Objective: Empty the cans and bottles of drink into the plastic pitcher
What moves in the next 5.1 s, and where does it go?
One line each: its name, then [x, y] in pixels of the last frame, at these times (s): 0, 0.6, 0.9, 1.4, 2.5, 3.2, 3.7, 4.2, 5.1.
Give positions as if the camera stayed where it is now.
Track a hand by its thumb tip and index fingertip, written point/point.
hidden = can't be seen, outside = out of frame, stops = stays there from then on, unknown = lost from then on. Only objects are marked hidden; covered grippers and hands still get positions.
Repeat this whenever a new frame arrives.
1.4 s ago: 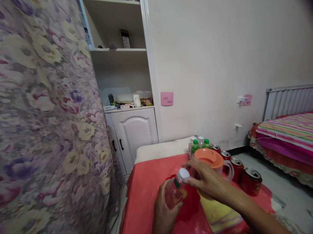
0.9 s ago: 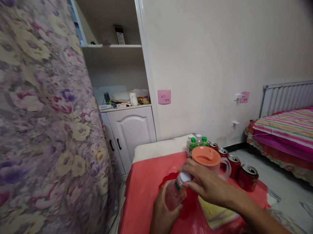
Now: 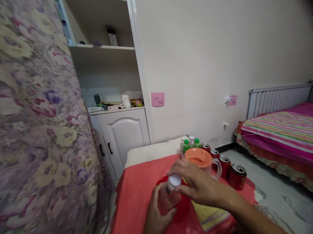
small clear plastic bottle: [169, 196] [170, 197] [170, 197] [168, 193] [168, 187] [169, 188] [170, 189] [171, 191] [172, 193]
white bottle cap: [175, 180] [178, 184] [177, 182] [196, 188] [223, 192] [225, 195] stops
plastic pitcher with orange lid: [199, 165] [199, 165] [199, 165] [199, 165] [199, 165] [200, 169] [196, 169] [199, 179] [192, 181]
left hand: [175, 206]/[167, 186] [176, 208]/[167, 185] [177, 209]/[168, 184] [174, 204]/[164, 182] [175, 192]/[163, 180] [175, 196]/[165, 181] [176, 199]/[166, 181] [175, 204]/[168, 182] [175, 209]/[172, 185]
right hand: [177, 189]/[169, 180] [180, 194]/[169, 183] [180, 190]/[172, 179] [197, 195]/[191, 183] [227, 194]/[225, 191] [219, 164]/[216, 168] [216, 162]/[216, 169] [216, 155]/[220, 165] [201, 150]/[206, 154]

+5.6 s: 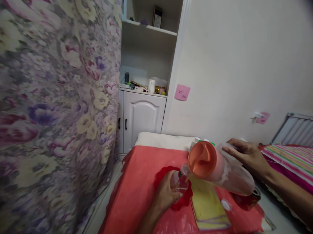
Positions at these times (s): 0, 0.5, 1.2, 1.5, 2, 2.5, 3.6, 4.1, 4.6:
plastic pitcher with orange lid: [219, 169] [219, 164] [219, 163] [219, 163] [220, 162] [221, 160] stops
right hand: [223, 149]/[225, 153] [219, 144]/[221, 148] [217, 143]/[221, 147] [217, 143]/[220, 146] [216, 142]/[220, 145] [217, 141]/[221, 143] stops

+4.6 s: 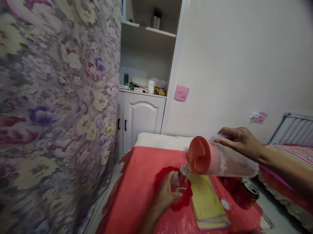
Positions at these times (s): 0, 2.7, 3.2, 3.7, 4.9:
plastic pitcher with orange lid: [221, 159] [215, 160] [215, 159] [214, 161] [207, 169]
left hand: [180, 195]/[179, 176] [180, 195]/[179, 177] [180, 196]/[178, 176] [179, 195]/[178, 175] [179, 188]/[174, 170]
right hand: [215, 140]/[219, 142] [208, 142]/[213, 145] [208, 142]/[212, 145] [208, 143]/[211, 146] [228, 160]/[226, 169]

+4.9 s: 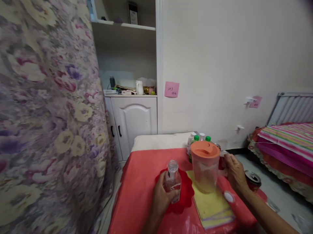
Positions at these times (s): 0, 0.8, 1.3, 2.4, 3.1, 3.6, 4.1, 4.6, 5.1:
white bottle cap: [228, 196] [228, 196] [229, 195] [178, 164] [177, 166] [176, 166] [175, 164] [177, 165] [178, 167]
right hand: [225, 154]/[225, 163] [228, 181]/[226, 171] [229, 199]/[225, 192] [178, 170]/[178, 158] [176, 173]/[177, 162] [175, 174]/[176, 158] [181, 170]/[181, 158] [189, 170]/[185, 163] [180, 173]/[177, 160]

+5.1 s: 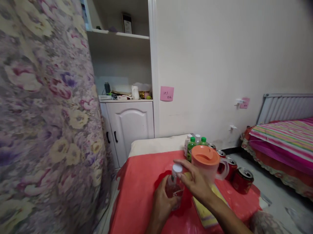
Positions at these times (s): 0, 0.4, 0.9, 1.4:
left hand: [179, 197]/[174, 176] [176, 193]/[172, 175] [178, 193]/[173, 176] [178, 190]/[170, 173]
right hand: [179, 174]/[175, 162] [176, 173]/[173, 165] [173, 171]/[171, 163] [175, 176]/[174, 160]

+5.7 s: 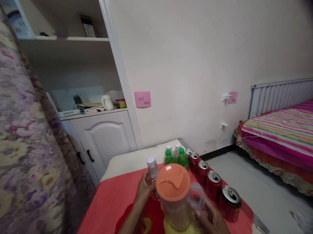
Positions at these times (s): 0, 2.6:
right hand: [196, 209]/[190, 197] [205, 205]/[198, 200]

